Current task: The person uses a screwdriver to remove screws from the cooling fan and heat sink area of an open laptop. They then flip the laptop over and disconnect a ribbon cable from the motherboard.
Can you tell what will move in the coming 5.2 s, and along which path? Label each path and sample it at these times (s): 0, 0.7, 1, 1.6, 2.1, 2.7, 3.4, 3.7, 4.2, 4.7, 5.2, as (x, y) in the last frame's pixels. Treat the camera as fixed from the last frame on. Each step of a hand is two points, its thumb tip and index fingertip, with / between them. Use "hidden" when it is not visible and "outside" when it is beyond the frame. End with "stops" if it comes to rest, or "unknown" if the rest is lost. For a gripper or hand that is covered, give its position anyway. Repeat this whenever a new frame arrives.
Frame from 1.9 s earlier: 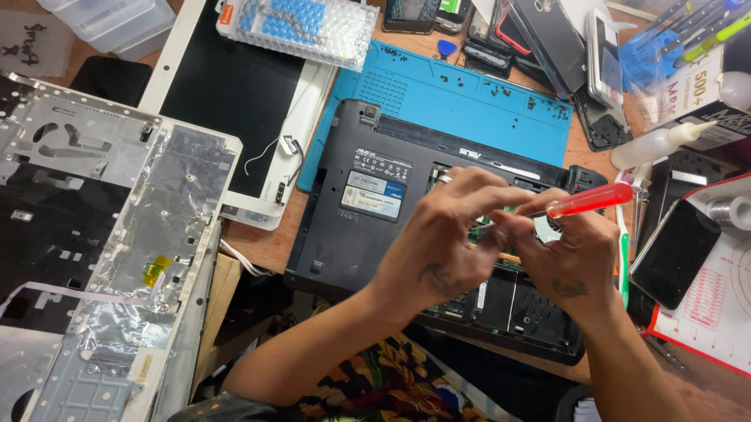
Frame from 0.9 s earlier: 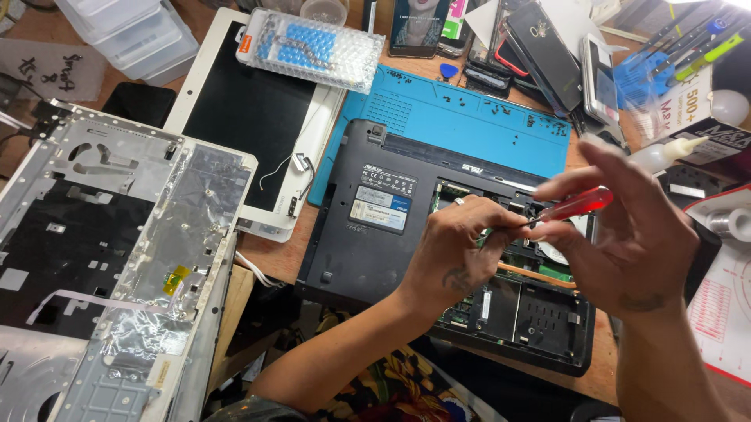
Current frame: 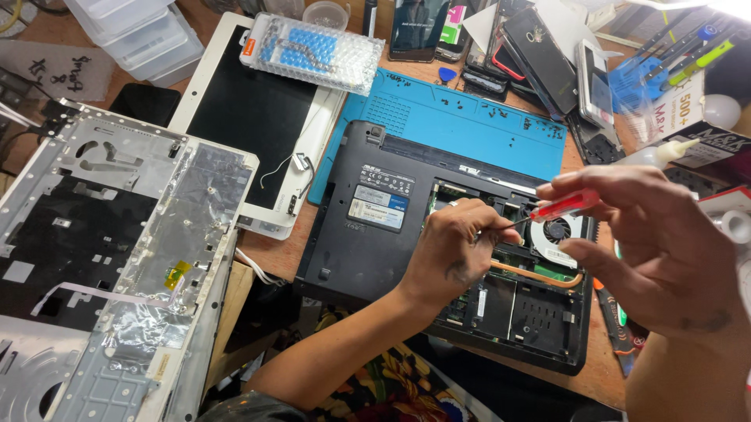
red-handled screwdriver: (547, 212) (537, 214) (538, 208) (553, 205) (550, 206) (547, 204) (552, 210) (553, 215) (612, 132) (626, 129) (674, 154)
left hand: (509, 231)/(510, 234) (512, 233)/(508, 231) (506, 232)/(509, 226) (473, 215)/(491, 202) (440, 204)/(447, 188) (431, 206)/(438, 193) (425, 205)/(429, 193) (423, 206)/(429, 194) (423, 213)/(427, 200) (432, 210)/(436, 199) (475, 188)/(468, 166)
right hand: (540, 242)/(566, 174) (542, 211)/(559, 178) (546, 211)/(559, 175) (528, 206)/(553, 166) (532, 208)/(550, 166) (533, 215)/(554, 166) (524, 213)/(556, 171) (535, 225)/(573, 185) (598, 131)/(639, 123) (610, 129)/(653, 114) (644, 174)/(699, 140)

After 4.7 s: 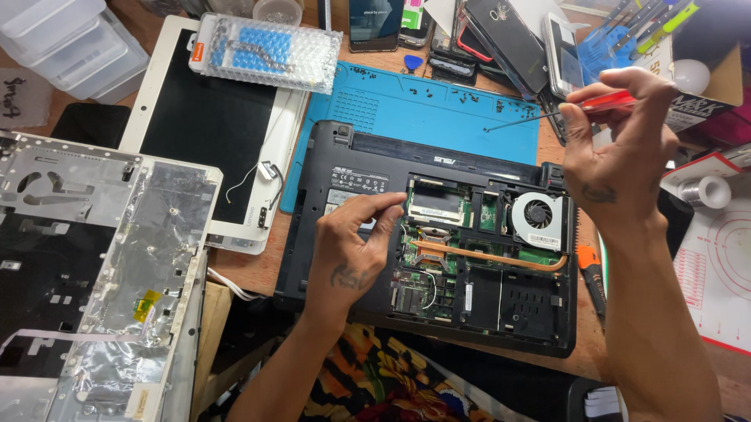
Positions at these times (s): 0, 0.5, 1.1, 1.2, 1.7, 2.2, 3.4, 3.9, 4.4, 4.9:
red-handled screwdriver: (587, 105) (635, 128) (630, 177) (635, 177) (684, 200) (691, 217) (694, 217) (664, 221) (620, 229) (517, 227)
left hand: (400, 208)/(403, 195) (442, 179)/(433, 157) (447, 184)/(453, 172) (449, 189)/(454, 177) (428, 200)/(433, 193) (443, 219)/(447, 203) (449, 229)/(449, 215) (444, 232)/(450, 221) (442, 238)/(445, 221) (404, 244)/(428, 214)
right hand: (571, 107)/(611, 89) (607, 150)/(658, 112) (600, 187)/(678, 154) (607, 188)/(695, 160) (655, 212)/outside (669, 221)/outside (673, 217)/(689, 220) (660, 218)/(673, 221) (611, 235)/(620, 221) (503, 231)/(542, 193)

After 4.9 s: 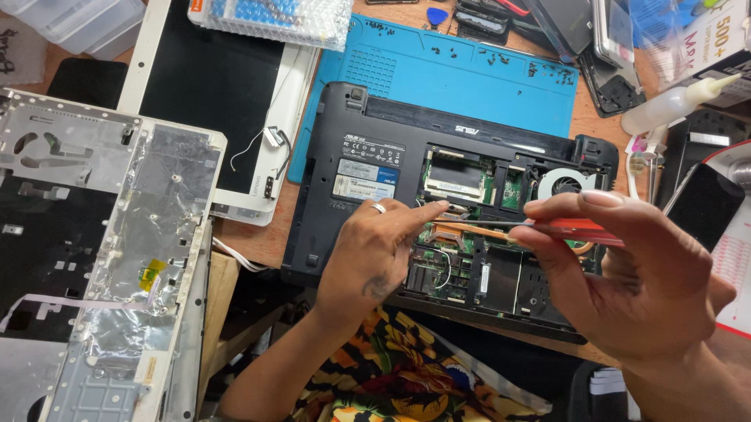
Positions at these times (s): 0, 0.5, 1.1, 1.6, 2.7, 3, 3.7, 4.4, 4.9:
red-handled screwdriver: (552, 227) (532, 225) (522, 231) (497, 240) (481, 240) (479, 240) (473, 241) (459, 237) (485, 244)
left hand: (416, 233)/(445, 201) (425, 245)/(445, 226) (410, 250)/(446, 214) (450, 251)/(456, 235) (444, 247)/(455, 236) (426, 246)/(457, 237) (421, 254)/(462, 241) (420, 247)/(455, 231) (389, 213)/(419, 190)
right hand: (533, 229)/(588, 191) (511, 233)/(567, 181) (501, 239)/(554, 190) (473, 257)/(499, 184) (436, 264)/(455, 224) (492, 269)/(489, 245) (468, 263)/(484, 228) (471, 251)/(476, 213) (487, 241)/(495, 211)

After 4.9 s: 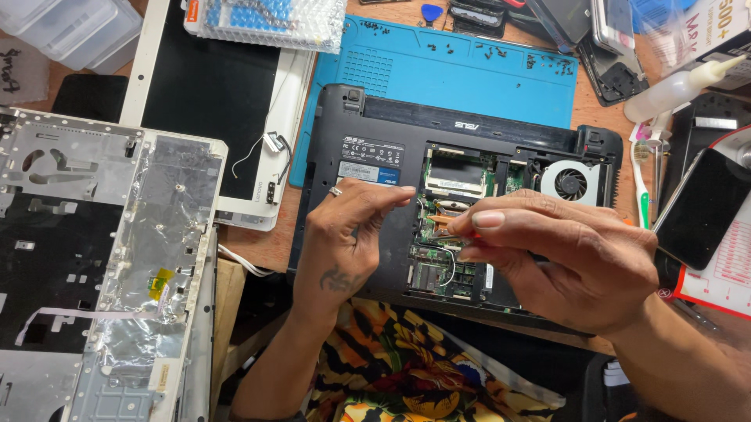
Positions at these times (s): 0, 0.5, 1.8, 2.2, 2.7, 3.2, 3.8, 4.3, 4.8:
red-handled screwdriver: (475, 238) (662, 177) (673, 36) (728, 43) (744, 72) outside outside (712, 172) (688, 180)
left hand: (385, 211)/(413, 187) (399, 206)/(415, 188) (464, 175)/(468, 146) (507, 128)/(497, 88) (527, 134)/(528, 117) (550, 155)/(540, 148) (543, 174)/(538, 164) (555, 191)/(555, 182) (532, 208)/(557, 202)
right hand: (479, 234)/(481, 205) (628, 186)/(625, 170) (652, 63)/(749, 3) (690, 87)/outside (706, 111)/outside (735, 127)/outside (730, 147)/outside (690, 179)/outside (666, 182)/(711, 158)

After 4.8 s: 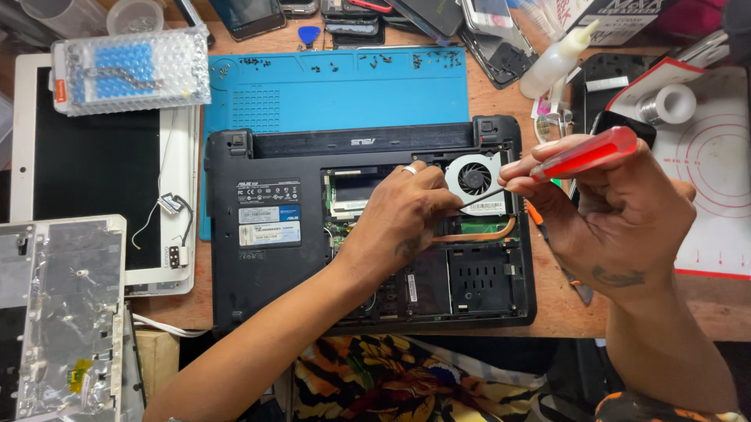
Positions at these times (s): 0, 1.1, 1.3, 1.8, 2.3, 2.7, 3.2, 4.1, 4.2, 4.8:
red-handled screwdriver: (552, 169) (481, 190) (475, 184) (480, 191) (445, 206) (484, 185) (471, 197) (512, 237) (481, 249) (481, 249)
left hand: (437, 217)/(457, 207) (409, 186)/(435, 166) (411, 188)/(438, 170) (461, 200)/(467, 165) (571, 238)/(541, 174) (507, 202)/(558, 167) (511, 194)/(552, 158) (223, 318)/(204, 292) (219, 319)/(201, 294) (225, 318)/(209, 296)
right hand: (520, 182)/(549, 153) (495, 197)/(501, 183) (495, 198)/(499, 183) (475, 213)/(481, 195) (488, 224)/(487, 193) (490, 204)/(499, 173) (490, 208)/(490, 193) (561, 254)/(573, 220) (553, 263)/(569, 228) (524, 254)/(532, 233)

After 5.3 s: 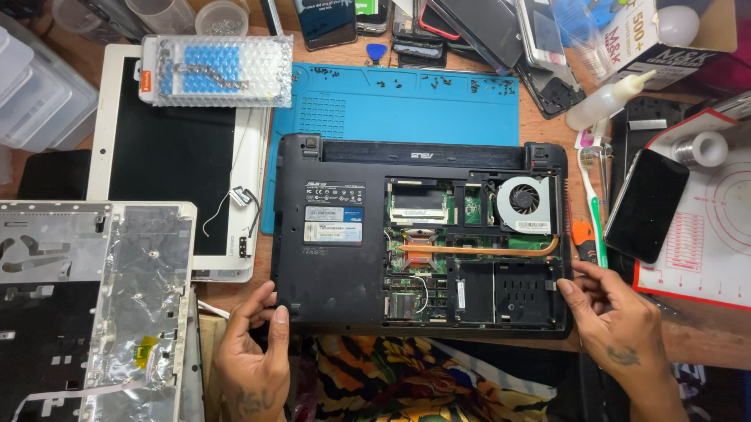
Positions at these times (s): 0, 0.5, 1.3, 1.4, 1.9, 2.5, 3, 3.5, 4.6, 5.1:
black ASUS laptop: (422, 236) (422, 237) (421, 236) (420, 235) (416, 234) (421, 239) (435, 214) (419, 240) (440, 205) (432, 178)
left hand: (283, 310)/(270, 286) (305, 330)/(269, 295) (306, 331)/(274, 307) (305, 331)/(273, 307) (300, 329)/(268, 309) (291, 331)/(249, 307) (272, 355)/(266, 347) (328, 321)/(336, 325) (354, 311)/(346, 324) (358, 312)/(356, 316)
right hand: (566, 286)/(579, 265) (556, 324)/(574, 272) (556, 344)/(574, 269) (565, 341)/(578, 270) (568, 338)/(573, 281) (590, 320)/(586, 303) (577, 297)/(587, 284) unknown

